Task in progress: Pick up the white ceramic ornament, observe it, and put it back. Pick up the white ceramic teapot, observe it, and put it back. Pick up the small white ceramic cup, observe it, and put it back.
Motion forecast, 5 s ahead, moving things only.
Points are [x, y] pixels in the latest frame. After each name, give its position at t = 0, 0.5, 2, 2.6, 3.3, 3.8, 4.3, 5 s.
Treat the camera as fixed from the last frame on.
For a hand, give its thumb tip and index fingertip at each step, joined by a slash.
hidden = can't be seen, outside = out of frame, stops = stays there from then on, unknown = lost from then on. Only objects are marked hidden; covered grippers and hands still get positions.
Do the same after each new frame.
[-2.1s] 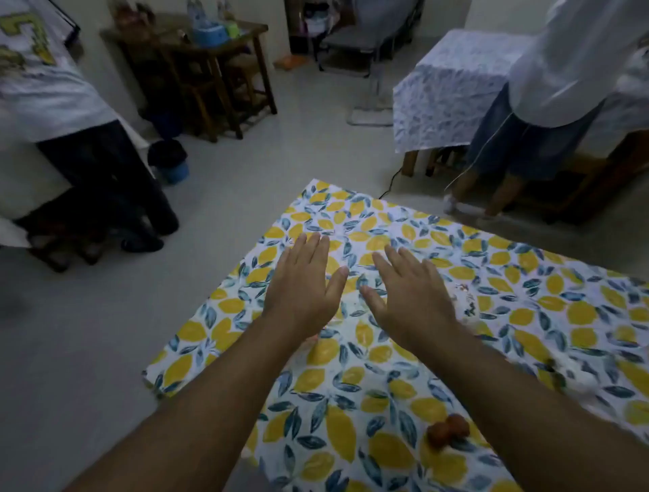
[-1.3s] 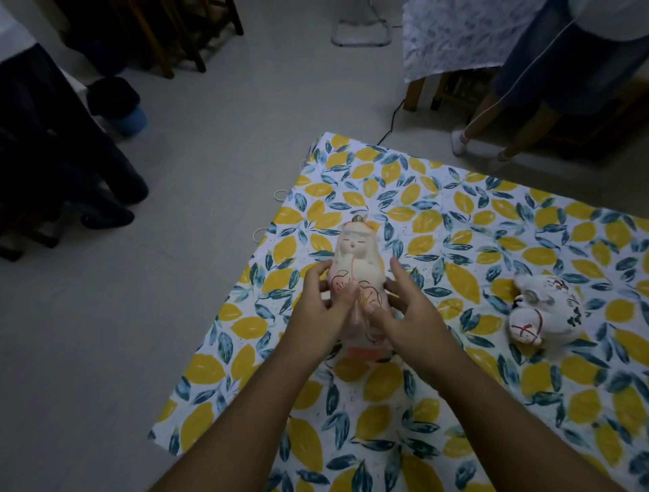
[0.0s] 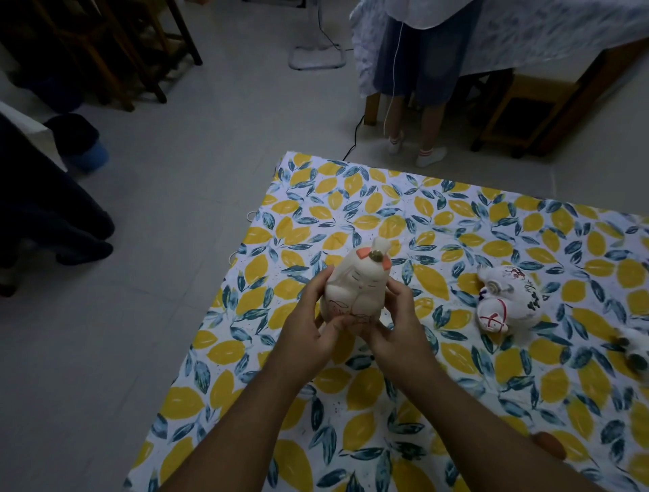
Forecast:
white ceramic teapot with red markings: [508, 299] [508, 299] [474, 317] [461, 321] [466, 323] [459, 323] stops
small white ceramic cup: [635, 347] [635, 347] [527, 335] [513, 345] [527, 355] [532, 353] stops
small brown gourd-shaped object: [549, 444] [549, 444] [549, 444] [549, 444] [549, 444] [549, 444] [585, 422] [634, 391]
left hand: [346, 313]/[331, 268] [379, 339]/[345, 292] [483, 336]/[473, 288] [478, 343]/[448, 300] [497, 351]/[453, 299] [620, 466]/[588, 402] [549, 463]/[542, 419] [638, 403]/[628, 369]
right hand: [355, 321]/[377, 278] [420, 337]/[433, 294] [522, 350]/[528, 314] [516, 356]/[520, 321] [514, 361]/[535, 322] outside outside outside

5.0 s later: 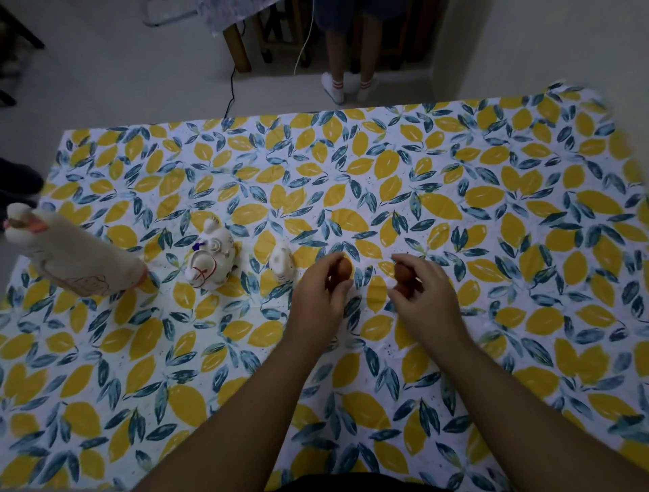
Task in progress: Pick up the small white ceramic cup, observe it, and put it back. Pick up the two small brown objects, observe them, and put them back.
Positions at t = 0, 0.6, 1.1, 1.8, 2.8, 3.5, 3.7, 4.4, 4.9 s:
tall white ceramic figurine ornament: [73, 256] [73, 256] [73, 256] [73, 256] [96, 244] [86, 218] [214, 189] [635, 153] [644, 142]
small brown gourd-shaped object: [405, 276] [390, 258] [387, 264] stops
left hand: [348, 278]/[341, 252] [348, 273]/[351, 257] [347, 275]/[350, 262] [331, 279]/[316, 248] [62, 270]/[34, 229] outside [106, 203]/[98, 131] outside outside
right hand: [390, 286]/[392, 255] [374, 265]/[379, 243] [385, 274]/[378, 246] [363, 270]/[375, 233] [66, 280]/[76, 231] [24, 267]/[44, 186] [150, 245]/[196, 152] outside [637, 144]/outside

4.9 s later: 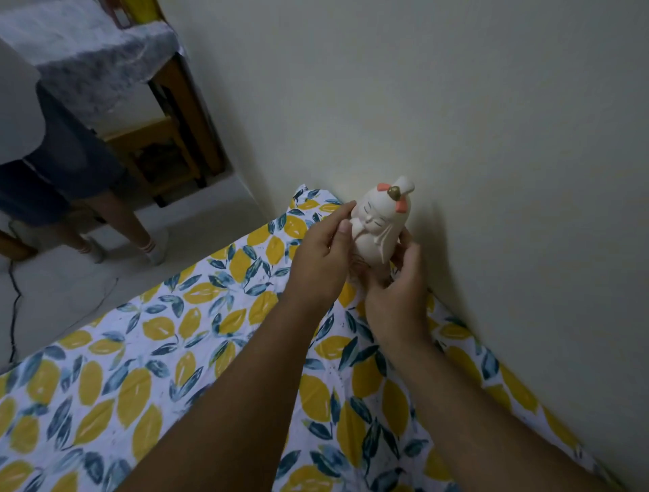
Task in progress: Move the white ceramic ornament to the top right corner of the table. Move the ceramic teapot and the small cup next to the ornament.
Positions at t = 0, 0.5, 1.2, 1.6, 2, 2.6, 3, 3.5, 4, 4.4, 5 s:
white ceramic teapot with red markings: outside outside outside outside outside [324, 391] [403, 330] [400, 330] [398, 330] [392, 334] [392, 334]
small white ceramic cup: hidden hidden hidden hidden outside [388, 422] [429, 369] [429, 386] [430, 397] stops
left hand: [344, 221]/[355, 205] [333, 227]/[333, 209] outside outside outside [320, 429]/[314, 362] [398, 356]/[399, 305] [394, 357]/[394, 315] [395, 362]/[385, 301] [279, 474]/[249, 407] outside
right hand: [357, 263]/[390, 231] [356, 264]/[401, 234] outside outside outside [355, 447]/[383, 391] [412, 375]/[423, 343] [414, 398]/[427, 361] [409, 410]/[428, 374] [314, 490]/[337, 416] outside

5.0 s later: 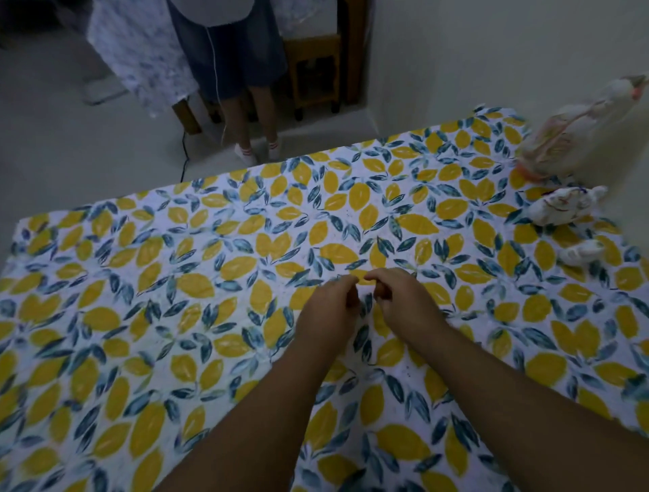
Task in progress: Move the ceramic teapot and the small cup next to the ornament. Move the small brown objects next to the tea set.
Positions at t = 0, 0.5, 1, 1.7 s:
small brown gourd-shaped object: [352, 296] [496, 274] [630, 286] [632, 292]
small brown gourd-shaped object: [381, 291] [540, 283] outside outside
left hand: [353, 302]/[355, 284] [504, 282]/[510, 270] [628, 292]/[638, 273] [626, 305]/[640, 276]
right hand: [380, 296]/[365, 275] [533, 285]/[542, 268] [638, 316]/outside [642, 328]/outside

